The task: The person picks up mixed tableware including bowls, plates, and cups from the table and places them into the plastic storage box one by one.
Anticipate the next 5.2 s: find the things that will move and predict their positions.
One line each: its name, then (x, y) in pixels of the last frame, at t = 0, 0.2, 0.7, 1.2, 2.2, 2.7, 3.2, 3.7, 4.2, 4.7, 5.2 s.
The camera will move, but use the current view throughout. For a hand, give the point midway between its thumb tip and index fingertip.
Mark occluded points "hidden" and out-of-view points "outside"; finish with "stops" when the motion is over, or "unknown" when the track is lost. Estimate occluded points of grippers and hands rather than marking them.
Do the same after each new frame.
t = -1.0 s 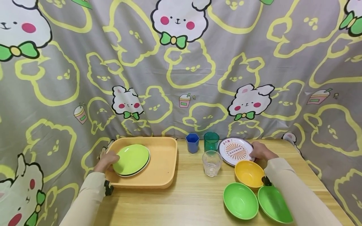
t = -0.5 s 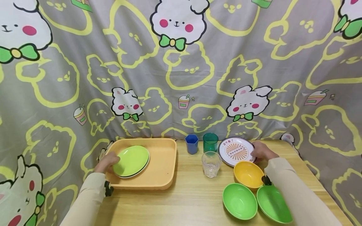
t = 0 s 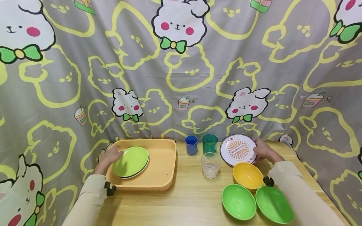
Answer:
white plate with orange sunburst pattern: (239, 150) (242, 148) (246, 143) (247, 137) (242, 133) (235, 134) (226, 135) (217, 137) (209, 141) (205, 144) (203, 147)
left hand: (119, 149) (121, 146) (128, 143) (132, 139) (143, 135) (154, 135) (161, 134) (170, 134) (179, 134) (185, 137) (188, 140)
right hand: (257, 147) (259, 144) (265, 138) (267, 132) (266, 133) (258, 134) (249, 135) (238, 137) (231, 140) (226, 143) (224, 145)

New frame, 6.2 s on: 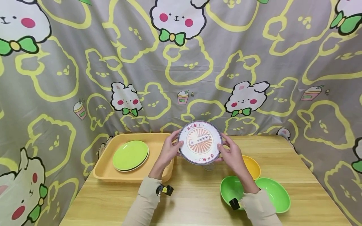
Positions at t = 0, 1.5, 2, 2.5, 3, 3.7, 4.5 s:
white plate with orange sunburst pattern: (200, 143) (164, 141) (149, 142) (139, 147) (134, 149) (130, 153) (130, 155)
left hand: (183, 136) (148, 135) (132, 139) (123, 144) (116, 146) (111, 154) (114, 160)
right hand: (220, 139) (231, 151) (239, 155) (243, 156) (247, 157) (251, 159) (252, 161)

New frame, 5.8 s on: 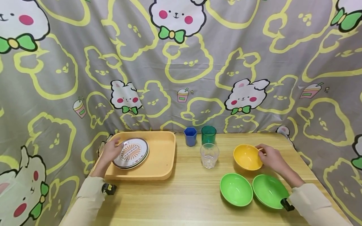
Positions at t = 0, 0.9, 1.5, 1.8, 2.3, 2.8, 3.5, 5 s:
yellow bowl: (248, 158) (246, 149) (243, 142) (238, 139) (228, 138) (220, 140) (207, 140) (198, 143)
left hand: (120, 142) (132, 135) (140, 131) (146, 131) (157, 130) (168, 132) (179, 134) (188, 137)
right hand: (259, 152) (259, 144) (257, 138) (252, 136) (243, 135) (234, 137) (221, 137) (211, 141)

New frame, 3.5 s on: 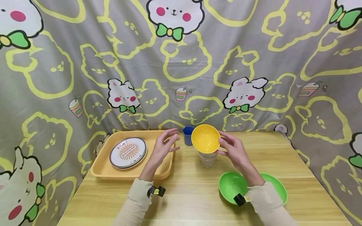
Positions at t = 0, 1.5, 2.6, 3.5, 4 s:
yellow bowl: (206, 139) (196, 142) (178, 141) (161, 140) (159, 141)
left hand: (178, 133) (187, 137) (168, 135) (151, 137) (149, 140)
right hand: (220, 136) (210, 140) (211, 149) (225, 164) (227, 171)

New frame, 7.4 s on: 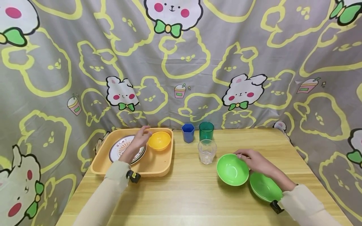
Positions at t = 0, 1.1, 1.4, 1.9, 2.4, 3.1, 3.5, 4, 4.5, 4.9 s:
green bowl: (232, 169) (223, 146) (218, 143) (211, 140) (206, 139) (202, 140) (201, 141) (195, 141) (186, 137) (176, 136)
left hand: (150, 130) (168, 128) (173, 129) (185, 130) (192, 132) (192, 132) (192, 134) (186, 133) (177, 131) (167, 132)
right hand: (236, 157) (234, 137) (230, 135) (223, 133) (217, 134) (212, 135) (212, 136) (213, 141) (221, 148) (230, 153)

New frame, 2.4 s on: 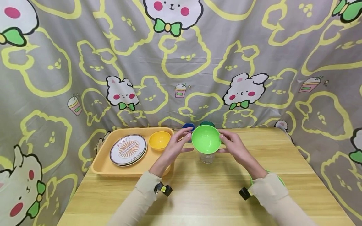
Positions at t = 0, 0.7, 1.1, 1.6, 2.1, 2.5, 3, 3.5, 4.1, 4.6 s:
green bowl: (206, 139) (202, 140) (201, 141) (196, 140) (186, 137) (176, 136) (167, 134) (161, 135) stops
left hand: (192, 132) (192, 132) (192, 133) (186, 133) (177, 131) (167, 131) (158, 130) (152, 130) (152, 131) (151, 133)
right hand: (218, 134) (213, 135) (213, 136) (213, 140) (221, 148) (230, 153) (242, 160) (255, 166) (263, 171) (266, 172)

